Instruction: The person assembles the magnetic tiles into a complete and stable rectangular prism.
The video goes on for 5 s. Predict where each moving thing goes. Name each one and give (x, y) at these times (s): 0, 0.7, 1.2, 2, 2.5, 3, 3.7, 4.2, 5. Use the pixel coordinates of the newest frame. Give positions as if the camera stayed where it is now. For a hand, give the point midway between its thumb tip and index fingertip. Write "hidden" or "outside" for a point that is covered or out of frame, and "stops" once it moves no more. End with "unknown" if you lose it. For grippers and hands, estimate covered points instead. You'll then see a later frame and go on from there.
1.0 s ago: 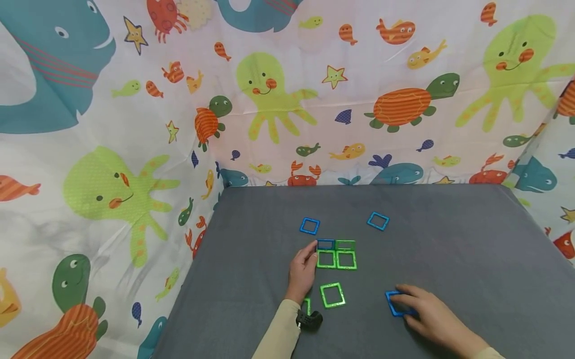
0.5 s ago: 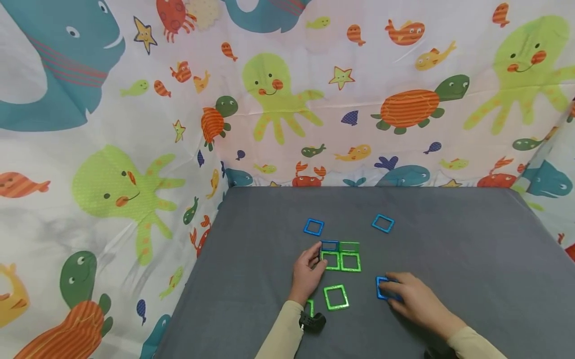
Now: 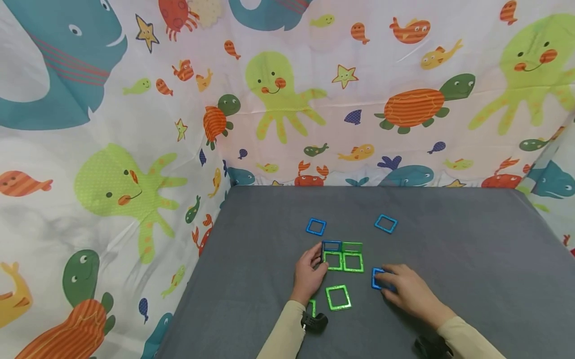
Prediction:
blue square magnetic tile: (385, 279) (378, 248) (354, 243) (333, 250) stops
right hand: (378, 281) (374, 254) (350, 249) (331, 255) (332, 256) (332, 256) (333, 248) (350, 245) (360, 258)

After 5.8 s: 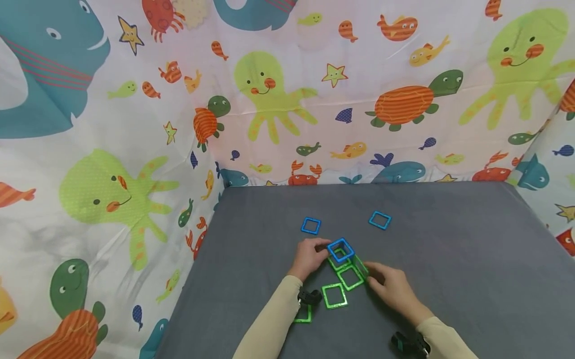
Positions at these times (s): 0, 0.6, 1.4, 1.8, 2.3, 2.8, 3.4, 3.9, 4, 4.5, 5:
blue square magnetic tile: (341, 250) (354, 255) stops
left hand: (332, 245) (347, 246) (349, 244) (340, 240) (349, 245) (349, 246) (350, 245) (350, 245) (350, 245) (336, 237) (319, 222)

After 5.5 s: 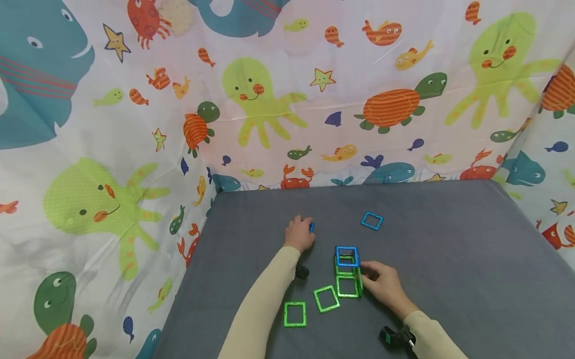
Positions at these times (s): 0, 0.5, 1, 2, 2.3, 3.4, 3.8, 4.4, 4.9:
blue square magnetic tile: (309, 227) (311, 228) (312, 231) (314, 240) (316, 246) (331, 256) stops
left hand: (314, 225) (314, 227) (315, 231) (320, 239) (322, 244) (335, 254) stops

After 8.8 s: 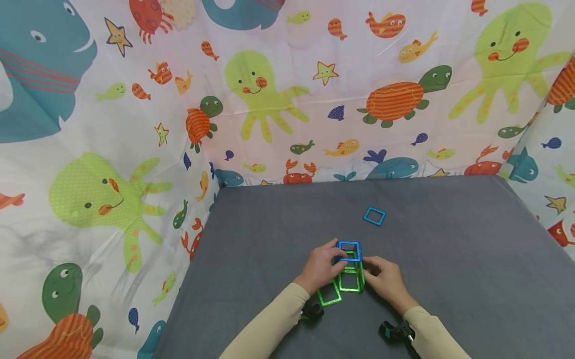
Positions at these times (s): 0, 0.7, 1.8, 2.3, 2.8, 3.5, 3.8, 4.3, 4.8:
green square magnetic tile: (329, 293) (329, 293) (329, 293) (329, 293) (332, 296) (332, 298) (333, 298) (335, 283) (328, 278)
left hand: (348, 258) (348, 258) (336, 262) (339, 285) (339, 295) (337, 298) (339, 297) (340, 279) (338, 273)

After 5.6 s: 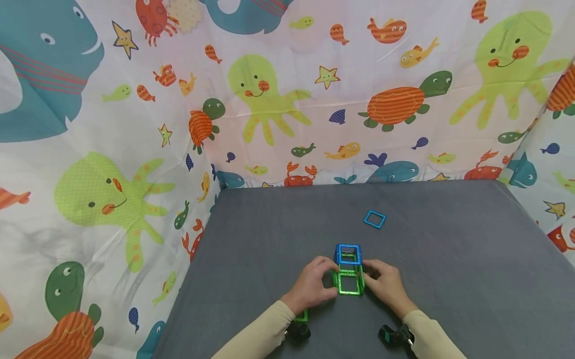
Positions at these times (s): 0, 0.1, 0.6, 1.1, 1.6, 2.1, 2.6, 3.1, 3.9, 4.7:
left hand: (339, 278) (339, 279) (342, 280) (342, 280) (342, 280) (342, 280) (343, 280) (344, 280) (336, 283) (333, 246)

